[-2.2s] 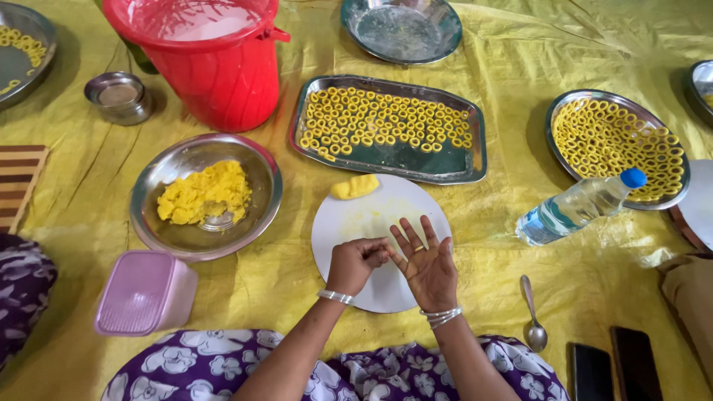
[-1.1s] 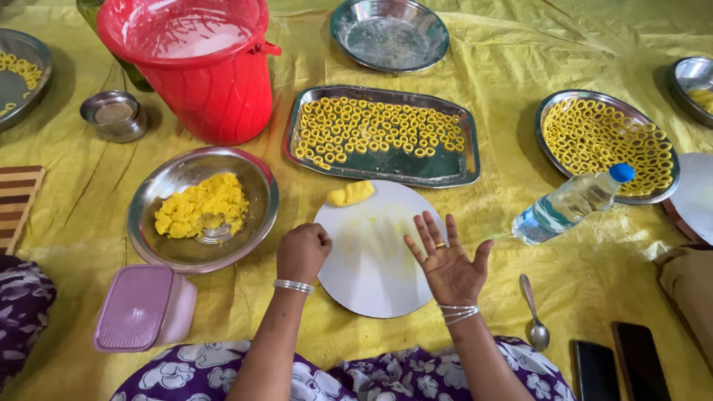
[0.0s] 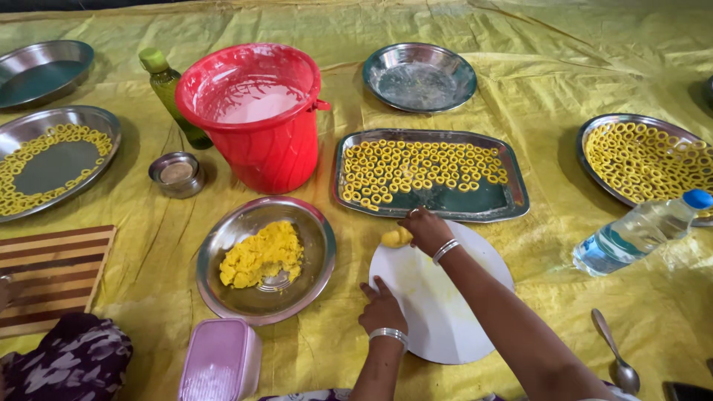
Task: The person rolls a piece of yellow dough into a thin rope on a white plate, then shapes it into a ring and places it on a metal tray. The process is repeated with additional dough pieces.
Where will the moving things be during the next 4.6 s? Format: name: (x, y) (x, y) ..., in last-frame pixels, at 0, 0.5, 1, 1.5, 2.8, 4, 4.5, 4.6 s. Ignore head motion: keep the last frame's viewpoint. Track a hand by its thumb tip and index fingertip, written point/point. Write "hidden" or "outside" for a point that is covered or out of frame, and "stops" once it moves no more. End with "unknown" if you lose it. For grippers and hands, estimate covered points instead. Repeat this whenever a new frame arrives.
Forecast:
yellow dough rope: hidden hidden (432, 223) hidden (442, 247) (436, 295) (428, 257) (423, 274)
left hand: (387, 308)/(372, 273) (391, 306)/(372, 270) (389, 303)/(374, 269) (391, 306)/(373, 268) (384, 300)/(370, 265) stops
right hand: (411, 244)/(398, 220) (411, 242)/(399, 217) (428, 230)/(424, 212) (465, 234)/(467, 236) (442, 213)/(475, 194) (428, 345)/(445, 301) (423, 278)/(442, 243) (423, 317)/(441, 271)

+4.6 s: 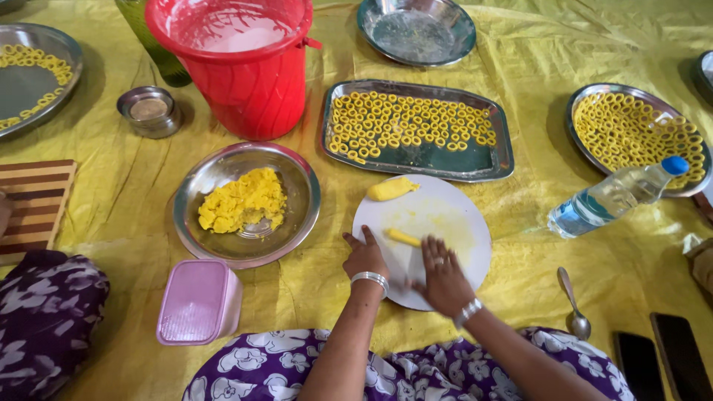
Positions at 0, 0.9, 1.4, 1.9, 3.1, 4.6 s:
left hand: (372, 262)/(361, 226) (386, 247)/(392, 225) (388, 243)/(387, 222) (398, 252)/(393, 226) (396, 251)/(393, 241) (394, 247)/(395, 230)
right hand: (407, 282)/(427, 239) (411, 258)/(440, 217) (408, 263)/(439, 221) (404, 275)/(434, 231) (404, 288)/(435, 244) (410, 271)/(444, 231)

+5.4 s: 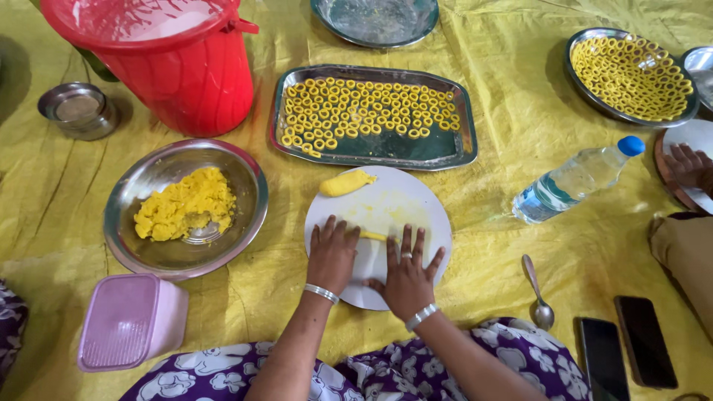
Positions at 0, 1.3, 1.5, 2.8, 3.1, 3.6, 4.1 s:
right hand: (365, 279)/(394, 235) (363, 265)/(395, 223) (358, 276)/(377, 230) (353, 290)/(385, 241) (356, 266)/(382, 220) (355, 273)/(386, 227) (369, 263)/(399, 221)

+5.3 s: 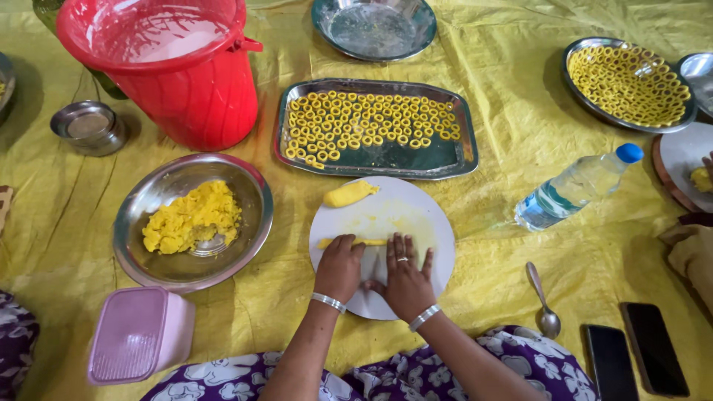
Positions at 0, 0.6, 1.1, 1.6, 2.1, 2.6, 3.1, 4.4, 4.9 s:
yellow dough rope: (368, 242) (368, 244) (370, 243) (369, 241) (370, 243) (365, 249) (366, 256) (345, 250) (345, 246)
left hand: (355, 258)/(360, 246) (357, 261)/(362, 247) (356, 263)/(362, 245) (353, 262)/(360, 244) (354, 261)/(360, 244) (345, 247)/(350, 212) (351, 255)/(357, 228) outside unknown
right hand: (364, 283)/(394, 237) (366, 271)/(392, 228) (374, 272)/(399, 232) (375, 282)/(404, 241) (372, 280)/(402, 235) (354, 300)/(380, 250) (356, 296)/(381, 248) (357, 277)/(379, 240) (357, 275)/(378, 240)

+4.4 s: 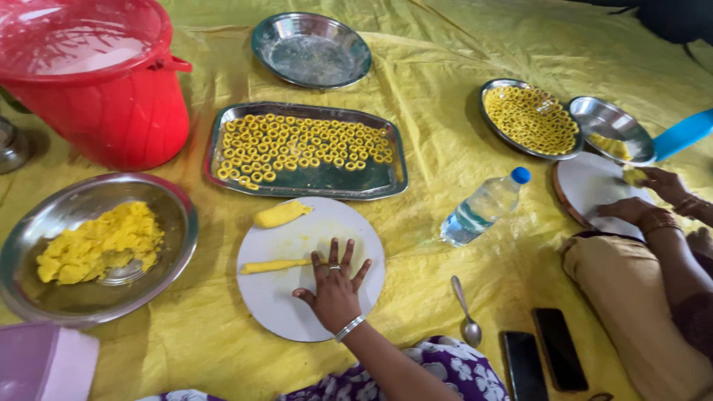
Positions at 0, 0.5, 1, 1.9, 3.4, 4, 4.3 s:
yellow dough rope: (281, 264) (281, 260) (280, 263) (306, 256) (300, 256) stops
right hand: (293, 291)/(317, 253) (293, 289)/(316, 253) (292, 292)/(315, 253) (313, 284)/(337, 244) (309, 290)/(334, 245) (304, 304)/(334, 256) (303, 285)/(333, 241)

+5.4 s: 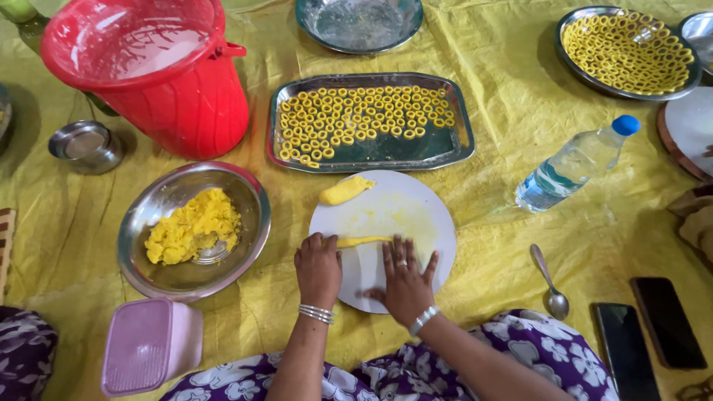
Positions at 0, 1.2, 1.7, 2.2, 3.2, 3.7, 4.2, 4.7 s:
left hand: (339, 255)/(333, 239) (334, 257)/(329, 238) (327, 255)/(332, 248) stops
right hand: (362, 289)/(388, 241) (366, 272)/(393, 227) (379, 268)/(406, 225) (386, 269)/(411, 228) (391, 270)/(415, 232) (398, 264)/(425, 236) (384, 271)/(408, 233) (388, 266)/(408, 232)

